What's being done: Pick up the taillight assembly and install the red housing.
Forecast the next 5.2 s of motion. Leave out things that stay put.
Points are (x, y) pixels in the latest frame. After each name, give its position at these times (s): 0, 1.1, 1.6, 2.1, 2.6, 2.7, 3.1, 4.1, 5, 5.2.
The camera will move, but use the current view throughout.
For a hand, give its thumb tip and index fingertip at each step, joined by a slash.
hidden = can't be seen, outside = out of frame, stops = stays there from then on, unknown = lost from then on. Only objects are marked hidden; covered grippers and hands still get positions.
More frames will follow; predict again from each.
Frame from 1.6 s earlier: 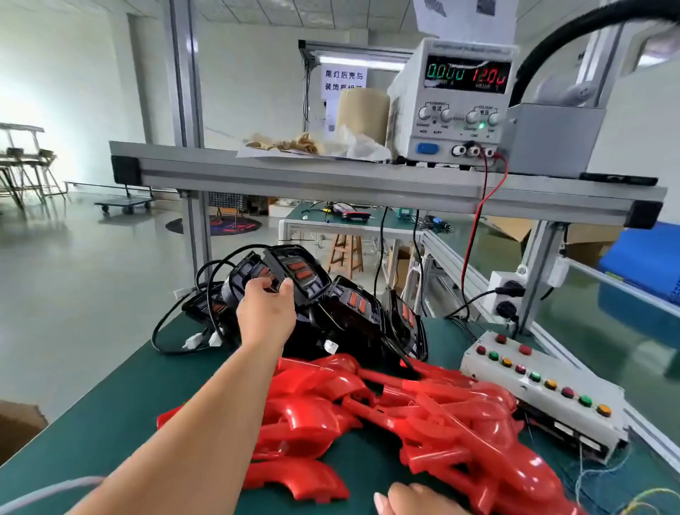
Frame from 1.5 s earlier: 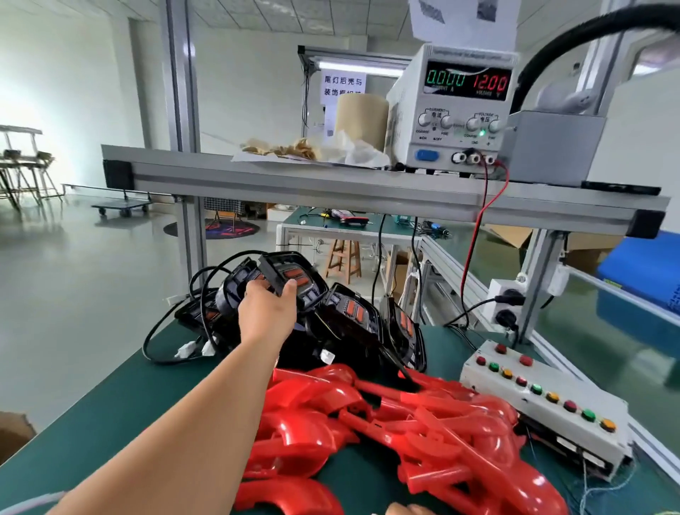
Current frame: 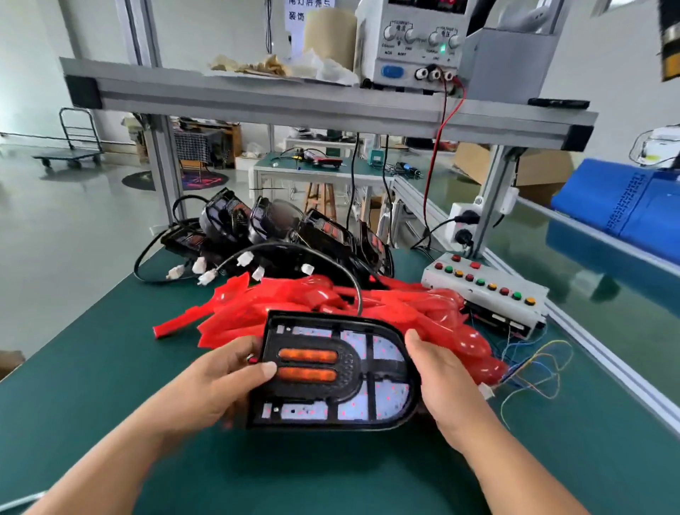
black taillight assembly with cable: (334, 372) (335, 403) (331, 404) (329, 406) (328, 413) (328, 413) (329, 416) (334, 414) (332, 359) (331, 360)
curved red housing piece: hidden (245, 309) (228, 330) (275, 285) (359, 353) (360, 357) (358, 358) (340, 357) (342, 323) (342, 324)
left hand: (284, 363)/(288, 356) (281, 293)/(284, 276) (224, 327)/(224, 324) (258, 301)/(275, 275) (348, 345)/(371, 325) (351, 348)/(374, 330) (355, 351)/(375, 329) (315, 363)/(317, 353) (301, 311)/(316, 308) (300, 310)/(314, 310)
right hand: (404, 325)/(384, 360) (404, 355)/(414, 397) (404, 353)/(416, 397) (403, 353)/(417, 396) (402, 355)/(420, 398) (401, 355)/(420, 396) (400, 354)/(397, 387) (401, 351)/(404, 399) (391, 326)/(382, 337) (392, 328)/(378, 346)

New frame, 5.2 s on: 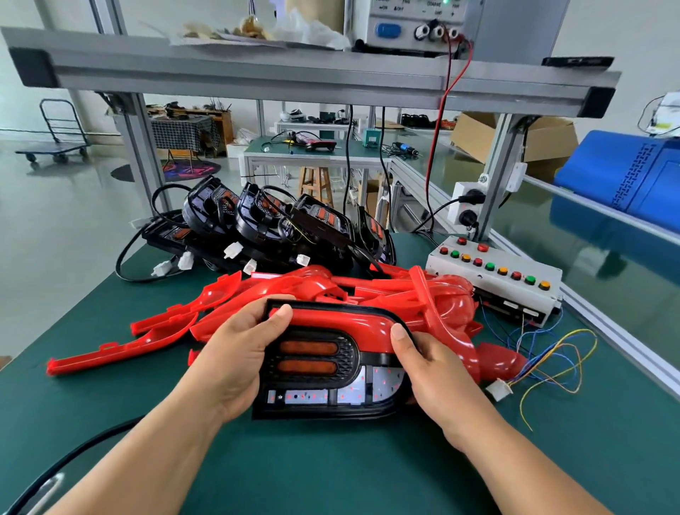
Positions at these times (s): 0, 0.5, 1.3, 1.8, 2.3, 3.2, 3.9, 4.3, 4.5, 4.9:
black taillight assembly with cable: (331, 360) (330, 361) (329, 361) (332, 372) (332, 372) (329, 372) (330, 366) (324, 338) (327, 337) (332, 345)
curved red housing piece: (342, 322) (341, 324) (343, 328) (351, 340) (351, 340) (345, 340) (343, 335) (336, 306) (336, 305) (337, 312)
curved red housing piece: (438, 316) (438, 316) (437, 337) (393, 332) (351, 382) (349, 394) (343, 397) (332, 376) (332, 374) (336, 382)
left hand: (294, 309)/(310, 306) (291, 308)/(308, 310) (277, 322)/(266, 297) (338, 302)/(350, 238) (297, 383)/(303, 370) (295, 398)/(290, 390) (297, 407)/(288, 371) (278, 391)/(258, 334) (281, 386)/(288, 318) (275, 393)/(286, 340)
right hand: (399, 324)/(383, 343) (397, 323)/(396, 361) (420, 350)/(453, 353) (404, 333)/(403, 350) (391, 356)/(394, 357) (395, 359)/(413, 387) (376, 368)/(407, 390) (374, 359)/(366, 360) (374, 350)/(361, 341) (382, 357)/(367, 342)

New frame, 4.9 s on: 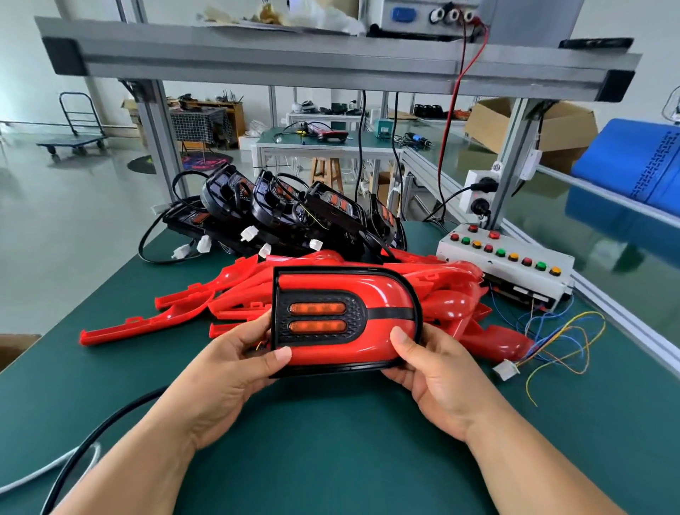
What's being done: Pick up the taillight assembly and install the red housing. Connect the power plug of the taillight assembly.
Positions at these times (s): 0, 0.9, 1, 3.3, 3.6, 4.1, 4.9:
black taillight assembly with cable: (344, 320) (347, 324) (344, 329) (339, 346) stops
curved red housing piece: (351, 286) (354, 290) (349, 294) (357, 309) stops
curved red housing piece: (348, 350) (352, 354) (349, 359) (347, 367) stops
left hand: (291, 362)/(300, 315) (296, 358)/(300, 332) (256, 339)/(249, 318) (234, 171)/(245, 183) (203, 175)/(202, 169) (384, 247)/(392, 243) (370, 254)/(373, 254)
right hand: (392, 333)/(378, 320) (387, 333)/(382, 326) (385, 334)/(380, 328) (265, 310)/(271, 360) (395, 210)/(417, 231) (366, 277)/(356, 266) (537, 414)/(548, 388)

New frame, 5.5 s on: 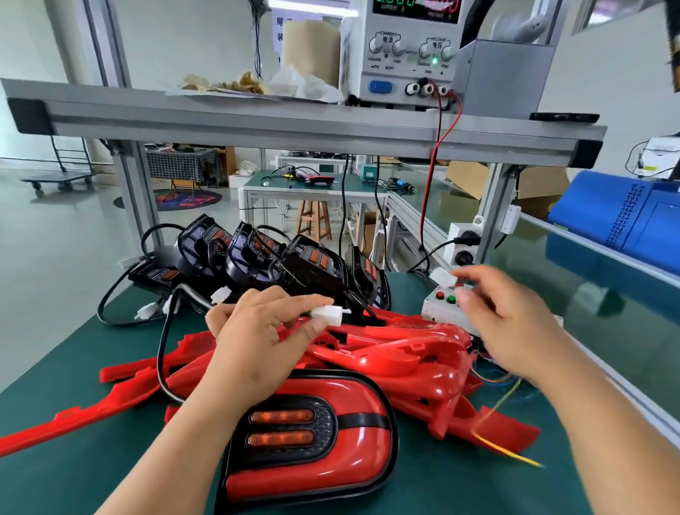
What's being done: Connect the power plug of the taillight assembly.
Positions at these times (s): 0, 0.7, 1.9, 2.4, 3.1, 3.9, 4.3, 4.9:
white test connector with coloured wires: (443, 278) (380, 341) (617, 331) (414, 330) (405, 316) (380, 359) (389, 353) (405, 362)
left hand: (327, 314)/(336, 297) (354, 337)/(361, 326) (330, 320)/(328, 312) (329, 326)/(329, 317) (335, 328)/(338, 321) (365, 359)/(369, 347) (360, 358)/(365, 335) (330, 354)/(337, 354)
right hand: (452, 289)/(446, 289) (387, 343)/(394, 362) (596, 344)/(590, 362) (417, 333)/(414, 357) (403, 328)/(417, 355) (384, 361)/(404, 385) (388, 350)/(412, 377) (586, 385)/(570, 379)

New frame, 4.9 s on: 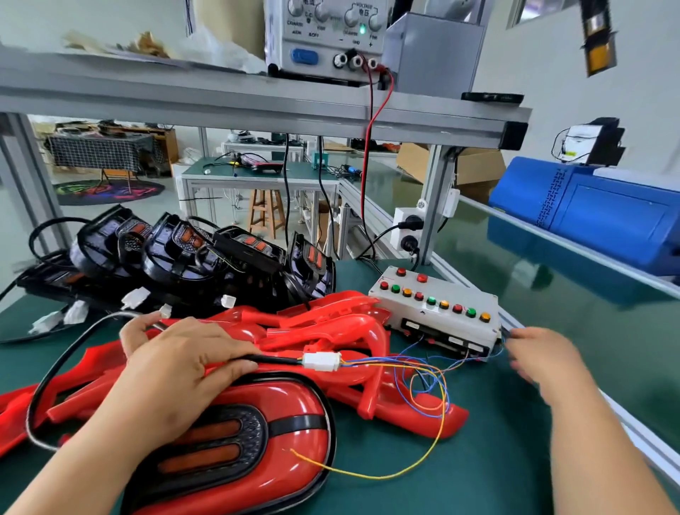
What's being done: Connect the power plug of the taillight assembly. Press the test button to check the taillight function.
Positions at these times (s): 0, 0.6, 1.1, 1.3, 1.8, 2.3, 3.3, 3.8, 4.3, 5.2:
white test connector with coloured wires: (329, 361) (330, 363) (329, 365) (330, 366) (329, 367) (320, 352) (298, 338) (298, 339) (291, 340) (292, 335)
left hand: (253, 358)/(267, 354) (252, 359)/(267, 357) (252, 360)/(265, 359) (255, 360)/(267, 359) (255, 360)/(266, 358) (251, 349)/(257, 353) (229, 353)/(235, 349) (231, 347)/(238, 342) (218, 329)/(228, 323) (214, 324)/(224, 317)
right hand: (517, 358)/(504, 353) (503, 354)/(496, 361) (533, 360)/(523, 363) (529, 352)/(518, 355) (504, 361)/(502, 372) (478, 325)/(494, 351) (342, 296)/(372, 296) (344, 296)/(373, 298) (365, 296)/(396, 289) (371, 295)/(396, 301)

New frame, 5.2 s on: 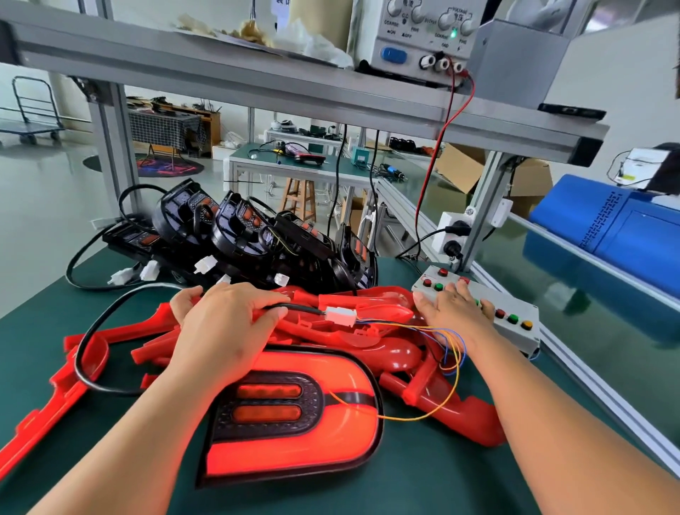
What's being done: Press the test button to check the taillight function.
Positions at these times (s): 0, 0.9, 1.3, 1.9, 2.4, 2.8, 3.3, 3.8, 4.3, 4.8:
right hand: (417, 292)/(437, 302) (464, 330)/(500, 322) (462, 329)/(501, 323) (461, 322)/(494, 320) (444, 311)/(459, 292) (419, 301)/(439, 304) (413, 305)/(445, 284) (414, 306)/(446, 285) (408, 306)/(439, 277) (400, 303)/(427, 278)

